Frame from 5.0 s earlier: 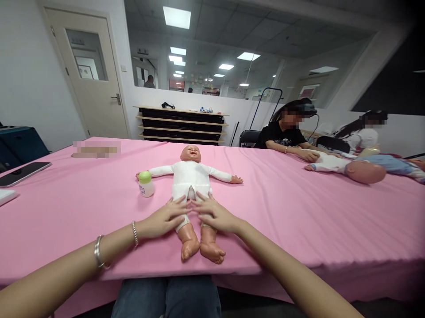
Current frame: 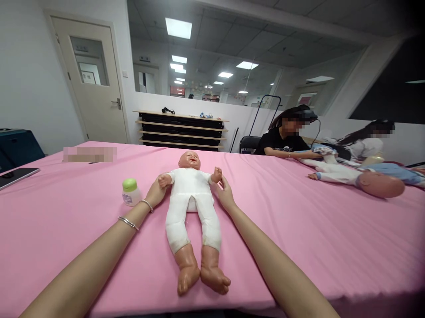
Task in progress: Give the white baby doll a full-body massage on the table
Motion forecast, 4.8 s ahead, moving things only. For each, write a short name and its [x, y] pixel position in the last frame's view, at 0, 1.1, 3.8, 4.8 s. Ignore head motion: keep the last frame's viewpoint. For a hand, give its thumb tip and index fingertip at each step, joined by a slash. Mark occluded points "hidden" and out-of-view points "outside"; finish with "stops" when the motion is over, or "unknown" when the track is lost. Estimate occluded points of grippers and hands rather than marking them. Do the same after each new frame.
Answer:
left hand: [166, 184]/[169, 174] [171, 168]/[170, 164] [171, 185]/[169, 177] [169, 184]/[170, 177]
right hand: [213, 182]/[218, 170] [213, 168]/[213, 168] [214, 187]/[216, 178] [213, 185]/[214, 175]

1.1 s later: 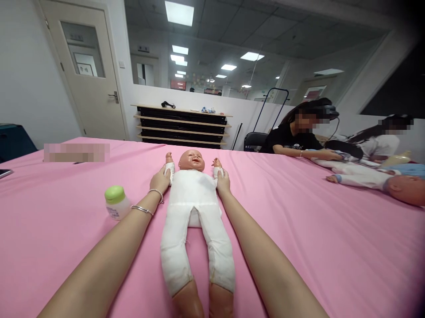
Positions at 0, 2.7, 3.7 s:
left hand: [170, 169]/[168, 165] [168, 191]/[167, 181] [165, 191]/[168, 181]
right hand: [219, 170]/[218, 169] [221, 194]/[223, 182] [220, 192]/[221, 179]

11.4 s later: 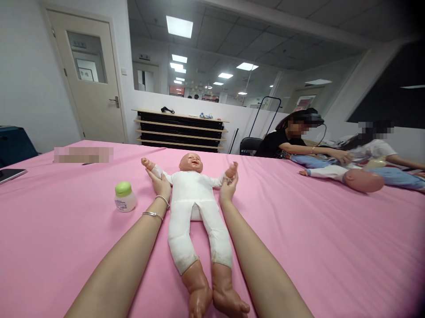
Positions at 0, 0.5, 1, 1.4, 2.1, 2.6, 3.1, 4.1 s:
left hand: [163, 174]/[146, 168] [176, 177]/[183, 166] [160, 175]/[144, 172] [173, 175]/[170, 162] [162, 174]/[145, 169] [175, 178]/[183, 166] [165, 173]/[150, 164] [164, 174]/[146, 171]
right hand: [226, 178]/[233, 171] [203, 181]/[198, 172] [231, 179]/[238, 174] [205, 175]/[202, 168] [232, 178]/[243, 175] [203, 177]/[198, 168] [227, 175]/[237, 170] [232, 177]/[240, 174]

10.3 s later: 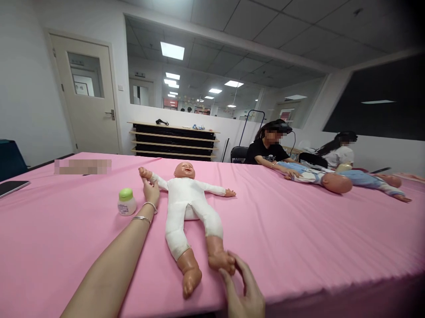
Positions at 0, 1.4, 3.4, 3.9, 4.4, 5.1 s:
left hand: [157, 181]/[142, 173] [161, 179]/[145, 174] [152, 184]/[137, 181] unknown
right hand: [225, 265]/[228, 254] [220, 238]/[219, 229] [230, 270]/[231, 262] unknown

